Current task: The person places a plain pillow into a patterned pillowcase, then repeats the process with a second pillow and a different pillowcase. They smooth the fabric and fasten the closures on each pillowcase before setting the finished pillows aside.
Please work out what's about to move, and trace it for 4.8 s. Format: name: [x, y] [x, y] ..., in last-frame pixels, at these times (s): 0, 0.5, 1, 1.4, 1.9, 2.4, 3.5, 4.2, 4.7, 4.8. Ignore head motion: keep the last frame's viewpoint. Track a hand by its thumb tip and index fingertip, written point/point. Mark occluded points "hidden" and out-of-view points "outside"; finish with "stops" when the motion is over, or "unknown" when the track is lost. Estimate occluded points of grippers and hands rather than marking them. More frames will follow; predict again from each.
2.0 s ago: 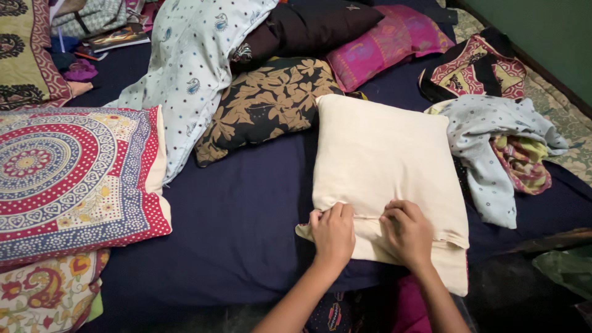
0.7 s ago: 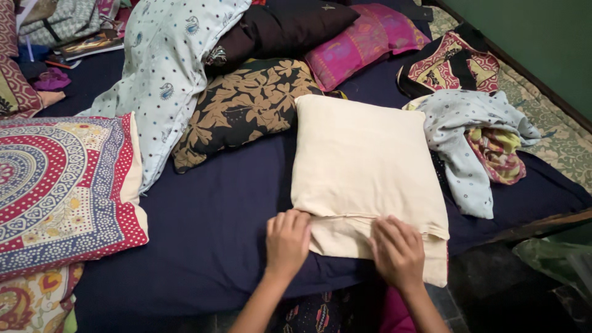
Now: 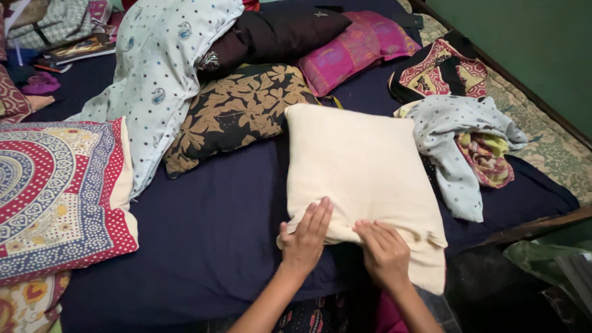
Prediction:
mandala-patterned pillow with cream back: [361, 183] [357, 191] [356, 192] [353, 185] [384, 158] [349, 193] [350, 198] [292, 189] [59, 175] [15, 173]
left hand: [317, 223]/[327, 203] [315, 244]/[334, 210] [321, 244]/[332, 210] [321, 284]/[311, 251] [291, 207]/[267, 168] [305, 161]/[293, 128] [294, 173]/[270, 173] [222, 197]/[228, 190] unknown
right hand: [366, 234]/[357, 226] [354, 240]/[360, 243] [383, 245]/[382, 229] [386, 220]/[396, 192] [433, 203]/[425, 195] [426, 157]/[449, 133] [366, 217]/[380, 190] [408, 258]/[428, 234] [390, 245]/[407, 223] [382, 243]/[397, 221]

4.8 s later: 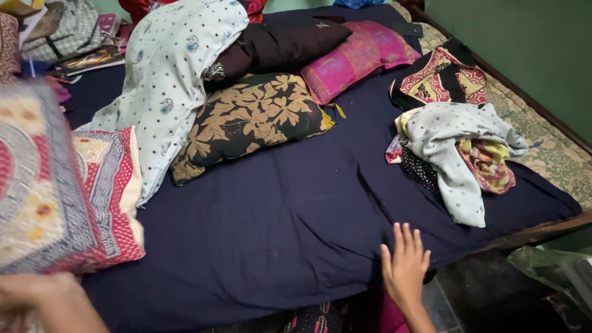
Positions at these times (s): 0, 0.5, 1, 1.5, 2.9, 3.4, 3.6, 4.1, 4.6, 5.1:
mandala-patterned pillow with cream back: [23, 180] [26, 173] [40, 170] [41, 178] stops
black, green and tan floral pillow: [248, 120] [248, 120] [248, 120] [248, 120] [251, 121] [274, 163] [295, 185] stops
black polka-dot pillowcase: [419, 171] [419, 171] [419, 171] [419, 171] [419, 171] [419, 171] [419, 171] [419, 171] [415, 165] [468, 50]
left hand: outside outside/[5, 255] [3, 240]/[17, 248] [123, 217]/[127, 216] [197, 184]/[198, 189] [327, 248]/[325, 251] [368, 285]/[365, 285] [326, 169]/[317, 147] [323, 174]/[312, 154] [327, 174]/[315, 152]
right hand: [383, 248]/[398, 226] [378, 250]/[389, 229] [377, 250]/[388, 228] [378, 247]/[390, 225] [375, 237]/[390, 215] [377, 238]/[390, 216] [380, 238]/[391, 216] [387, 223]/[398, 202] [429, 169]/[432, 169] [479, 17]/outside

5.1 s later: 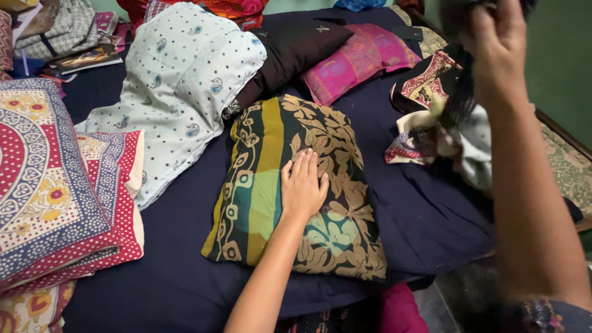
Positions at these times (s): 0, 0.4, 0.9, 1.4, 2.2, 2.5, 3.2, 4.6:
black polka-dot pillowcase: [467, 51] [259, 184] [267, 194] [286, 214] [268, 199] [310, 148] [299, 150] [302, 190]
left hand: [324, 174]/[313, 152] [285, 173]/[279, 162] [286, 183]/[289, 178] [282, 206]/[284, 202] [226, 148]/[227, 145] [276, 144]/[258, 140] [306, 202]/[314, 194] [259, 224]/[266, 216]
right hand: [476, 19]/outside [358, 88]/[343, 66] [321, 178]/[312, 158] [348, 251]/[356, 245] [446, 198]/[434, 210] [376, 178]/[378, 167] [372, 200]/[371, 192] [384, 226]/[379, 224]

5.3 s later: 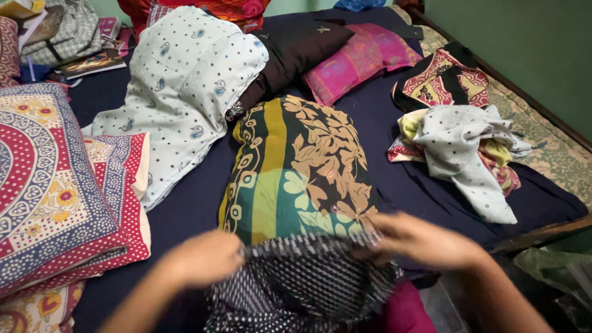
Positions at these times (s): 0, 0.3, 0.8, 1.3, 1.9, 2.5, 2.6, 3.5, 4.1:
black, green and tan floral pillow: [298, 185] [298, 185] [298, 185] [300, 193] [308, 209] [300, 224] stops
black polka-dot pillowcase: [301, 282] [277, 77] [296, 80] [301, 90] [298, 93] [304, 121] [304, 118] [286, 111] [285, 120]
left hand: [237, 257]/[232, 258] [196, 48]/[195, 50] [261, 129]/[263, 116] [264, 148]/[264, 133] [255, 139]/[257, 125] [255, 114]/[255, 112] [255, 108]/[248, 111] [251, 135]/[248, 115] [225, 153]/[231, 151]
right hand: [383, 245]/[374, 240] [350, 51]/[352, 28] [318, 126]/[331, 113] [280, 269]/[271, 213] [295, 277]/[293, 262] [296, 211]/[305, 202] [289, 167]/[296, 155] [324, 124]/[324, 114] [325, 133]/[337, 126]

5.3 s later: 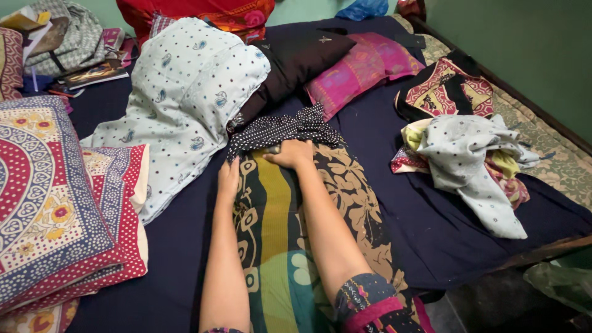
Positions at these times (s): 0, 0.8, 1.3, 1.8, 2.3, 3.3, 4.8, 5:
black, green and tan floral pillow: [301, 236] [305, 231] [304, 231] [301, 235] [303, 237] [304, 235] [309, 244] [309, 247]
black polka-dot pillowcase: [285, 130] [288, 122] [287, 122] [285, 135] [286, 130] [274, 150] [291, 161] [293, 163]
left hand: [236, 156]/[237, 154] [230, 165]/[236, 158] [261, 128]/[253, 134] [278, 164]/[289, 142] [227, 167]/[229, 160] [288, 162]/[288, 138] [354, 171]/[362, 157] [316, 176]/[325, 159]
right hand: [266, 159]/[284, 155] [283, 146]/[286, 136] [284, 163]/[285, 156] [286, 153]/[287, 149] [298, 144]/[297, 137] [303, 153]/[302, 149] [329, 158]/[332, 145] [332, 153]/[335, 144]

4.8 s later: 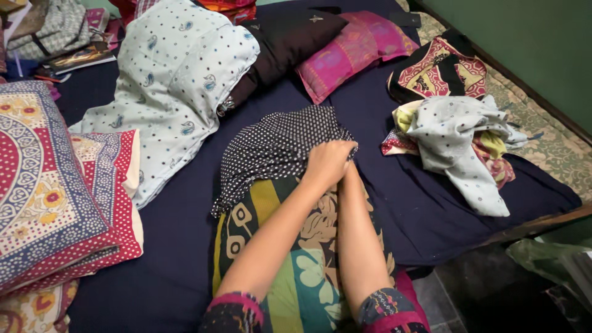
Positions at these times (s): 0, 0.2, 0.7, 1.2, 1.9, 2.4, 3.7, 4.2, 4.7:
black, green and tan floral pillow: [301, 231] [300, 234] [292, 235] [290, 244] [290, 244] [290, 244] [297, 252] [338, 226] [342, 161]
black polka-dot pillowcase: [282, 148] [285, 150] [287, 152] [282, 155] [290, 175] [284, 168] [286, 189] [317, 156] [328, 101]
left hand: [346, 157]/[353, 144] [307, 163]/[316, 145] [216, 218]/[213, 200] [233, 228]/[230, 205] [277, 216]/[275, 202] [244, 214]/[246, 204] [273, 315]/[215, 277] [305, 272]/[263, 239] [314, 208]/[335, 196]
right hand: [322, 145]/[325, 132] [324, 140]/[327, 131] [334, 158]/[333, 157] [344, 168]/[344, 147] [354, 236]/[341, 212] [302, 226]/[299, 201] [355, 214]/[360, 181] [367, 187]/[381, 133] [288, 255]/[258, 219]

